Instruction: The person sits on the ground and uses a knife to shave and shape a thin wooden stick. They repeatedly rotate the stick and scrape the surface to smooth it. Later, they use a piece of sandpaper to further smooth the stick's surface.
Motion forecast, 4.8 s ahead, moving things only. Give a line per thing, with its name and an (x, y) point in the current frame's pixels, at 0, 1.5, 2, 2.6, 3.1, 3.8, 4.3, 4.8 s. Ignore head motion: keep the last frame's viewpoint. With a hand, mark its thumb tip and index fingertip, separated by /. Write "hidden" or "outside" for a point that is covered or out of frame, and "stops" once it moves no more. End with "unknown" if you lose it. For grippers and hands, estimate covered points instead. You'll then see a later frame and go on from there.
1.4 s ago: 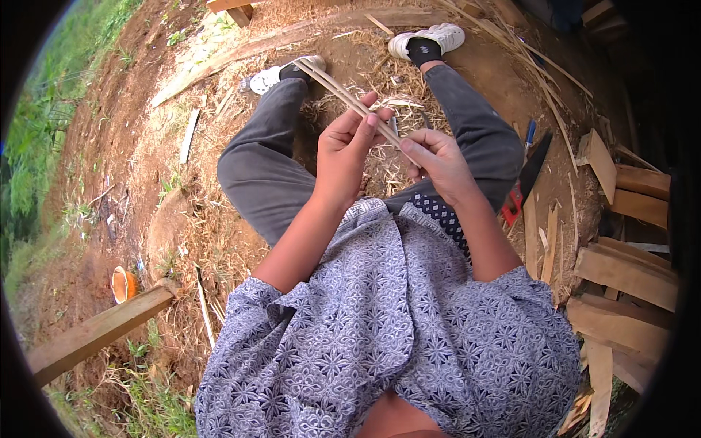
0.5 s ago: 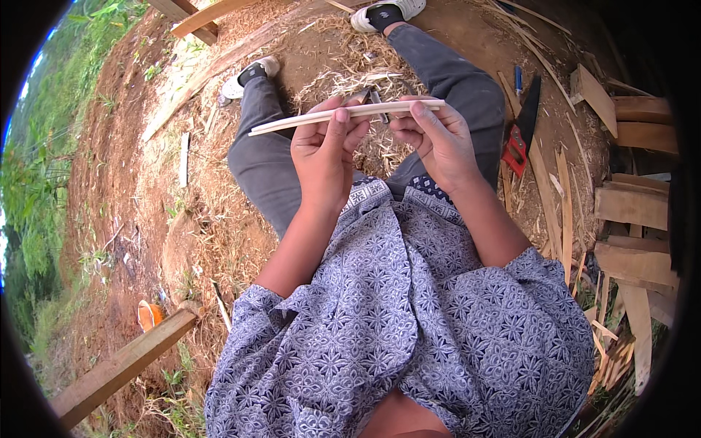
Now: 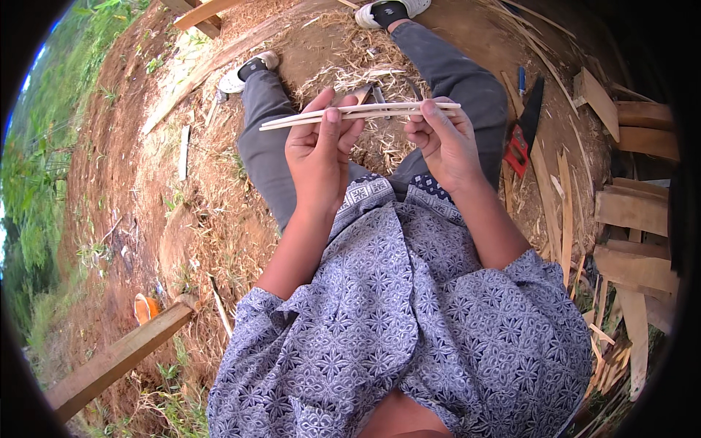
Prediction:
thin wooden stick: (361, 115) (388, 114) (392, 112) (400, 108) (401, 110) (405, 110) (407, 112) (424, 89)
thin wooden stick: (361, 107) (389, 108) (386, 105) (397, 103) (400, 105) (404, 105) (403, 103) (423, 77)
left hand: (329, 110)/(332, 92) (340, 116)/(324, 107) (327, 112)/(332, 98) (338, 109)/(350, 97) (345, 109)/(357, 99) (379, 129)/(392, 129) (349, 116)/(361, 113) (273, 130)/(297, 125)
right hand: (431, 104)/(422, 103) (453, 104)/(440, 92) (456, 103)/(443, 91) (441, 97)/(429, 90) (432, 98)/(419, 96) (432, 98)/(425, 94) (434, 93)/(424, 88) (452, 78)/(443, 73)

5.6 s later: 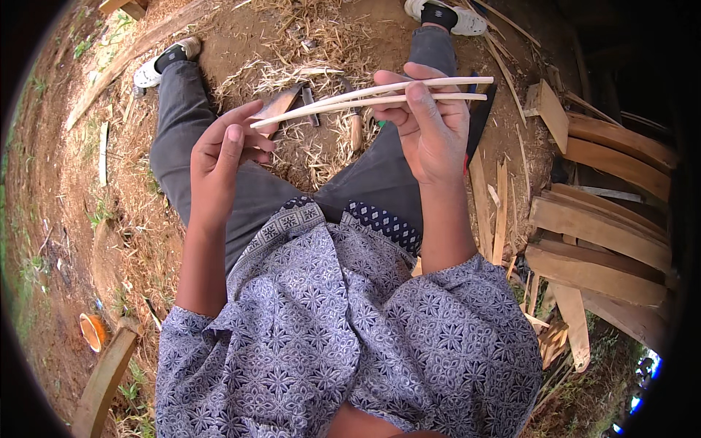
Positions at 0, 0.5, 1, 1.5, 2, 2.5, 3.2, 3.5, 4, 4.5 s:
thin wooden stick: (368, 102) (366, 113) (360, 110) (366, 111) (374, 109) (379, 109) (382, 107) (390, 102) (378, 81) (387, 66)
thin wooden stick: (372, 91) (365, 97) (359, 91) (367, 92) (373, 94) (381, 92) (383, 87) (385, 93) (375, 75) (142, 63)
left hand: (240, 123)/(261, 107) (248, 138)/(246, 112) (226, 126)/(226, 110) (227, 128)/(234, 121) (230, 131)/(237, 127) (237, 134)/(243, 125) (243, 138)/(243, 124) (252, 141)/(251, 130) (233, 129)/(233, 118) (64, 162)/(67, 151)
right hand: (418, 87)/(406, 64) (408, 92)/(394, 75) (429, 88)/(408, 73) (442, 82)/(412, 84) (440, 78)/(406, 88) (444, 78)/(403, 91) (447, 78)/(408, 80) (451, 74)/(416, 72) (447, 72)/(425, 59) (467, 76)/(452, 57)

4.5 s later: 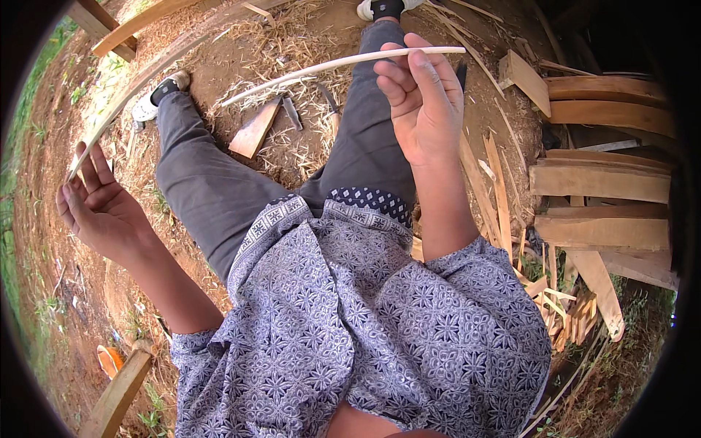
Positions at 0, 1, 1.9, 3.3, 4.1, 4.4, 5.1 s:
thin wooden stick: (344, 61) (276, 65) (248, 54) (254, 82) (207, 106) (134, 309) (213, 348)
thin wooden stick: (126, 96) (153, 188) (140, 197) (145, 196) (143, 226) (150, 344) (145, 323)
left hand: (67, 190)/(68, 180) (149, 123)/(143, 108) (101, 138)/(103, 124) (88, 145)/(112, 151) (90, 170)/(112, 164) (84, 319)/(94, 311) (191, 351)/(199, 356)
right hand: (423, 54)/(406, 40) (423, 50)/(401, 29) (424, 45)/(411, 22) (429, 40)/(422, 78) (342, 81)/(329, 79) (317, 86)/(307, 87) (336, 104)/(332, 104)

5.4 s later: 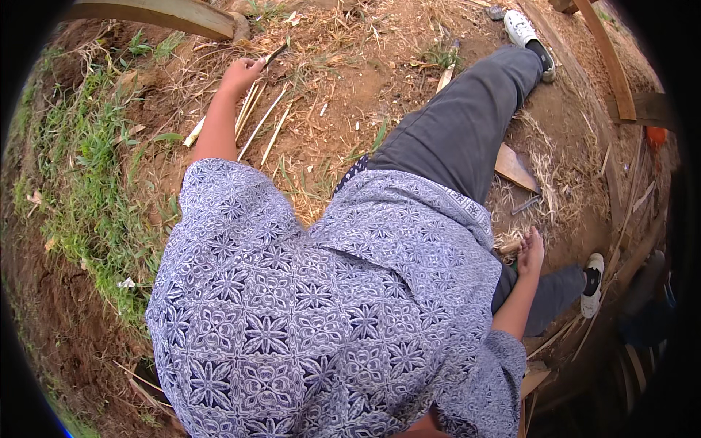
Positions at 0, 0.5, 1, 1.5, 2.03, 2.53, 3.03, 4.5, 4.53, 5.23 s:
thin wooden stick: (407, 40) (451, 52) (561, 188) (562, 203) (555, 190) (552, 188) (561, 185) (562, 120) (556, 112) (553, 101)
folded gray sandpaper: (526, 205) (526, 205) (526, 205) (526, 205) (539, 201) (537, 191) (532, 169) (557, 108) (558, 103) (523, 94)
left hand: (264, 60)/(254, 67) (472, 3)/(494, 16) (573, 177)/(570, 179) (569, 187)/(558, 180) (554, 175)/(547, 172) (552, 178)/(543, 170) (560, 174)/(561, 169) (570, 113)/(560, 106) (569, 108)/(560, 100) (550, 86)/(551, 82)
right hand: (535, 232)/(532, 225) (533, 235)/(530, 230) (533, 235)/(532, 237) (537, 204)/(545, 207) (536, 206)/(539, 211) (546, 210)/(550, 200) (532, 191)/(547, 171) (566, 124)/(578, 117) (570, 123)/(579, 116) (537, 114)/(545, 95)

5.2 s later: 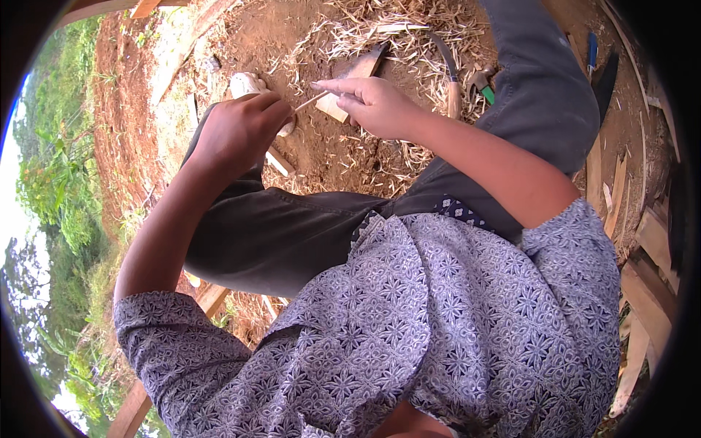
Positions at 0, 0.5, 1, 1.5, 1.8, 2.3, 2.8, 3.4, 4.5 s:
thin wooden stick: (308, 102) (329, 82) (317, 74) (305, 65) (306, 64) hidden hidden (320, 68) (324, 78)
folded gray sandpaper: (334, 92) hidden hidden hidden hidden hidden hidden (354, 71) (351, 56)
left hand: (287, 114)/(284, 111) (305, 114)/(299, 110) (294, 96)/(298, 86) (291, 68)/(281, 68) (296, 70)/(284, 70) (294, 74)/(286, 71) (294, 78)/(289, 74) (303, 86)/(293, 82) (299, 108)/(291, 95)
right hand: (342, 97)/(322, 80) (345, 102)/(319, 79) (347, 92)/(328, 66) (345, 86)/(329, 64) (338, 91)/(322, 63) (341, 86)/(324, 69) (344, 86)/(327, 66) (364, 74)/(353, 70) (360, 58)/(356, 53)

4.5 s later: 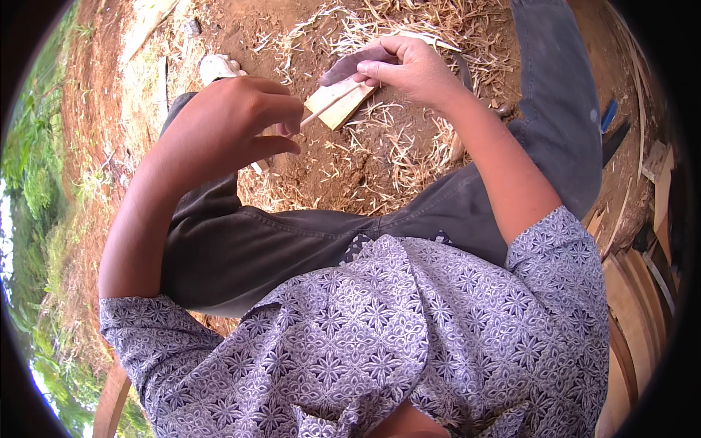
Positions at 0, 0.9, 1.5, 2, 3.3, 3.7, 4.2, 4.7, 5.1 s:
thin wooden stick: (323, 108) (327, 104) (323, 94) (323, 94) (321, 90) (318, 91) (319, 95) (318, 90) (316, 91)
folded gray sandpaper: (350, 66) (358, 87) (330, 109) (322, 117) (354, 94) (336, 84) (332, 92) (339, 81) (324, 89)
left hand: (287, 145)/(279, 128) (301, 122)/(292, 115) (289, 111)/(278, 104) (287, 111)/(279, 105) (292, 102)/(279, 98) (296, 104)/(281, 98) (299, 104)/(286, 99) stops
right hand: (362, 71)/(356, 60) (339, 113)/(321, 87) (333, 110)/(324, 78) (327, 112)/(310, 80) (345, 95)/(337, 82) (342, 88)/(335, 79) (337, 99)/(325, 88) (353, 89)/(339, 79) (330, 100)/(310, 86)

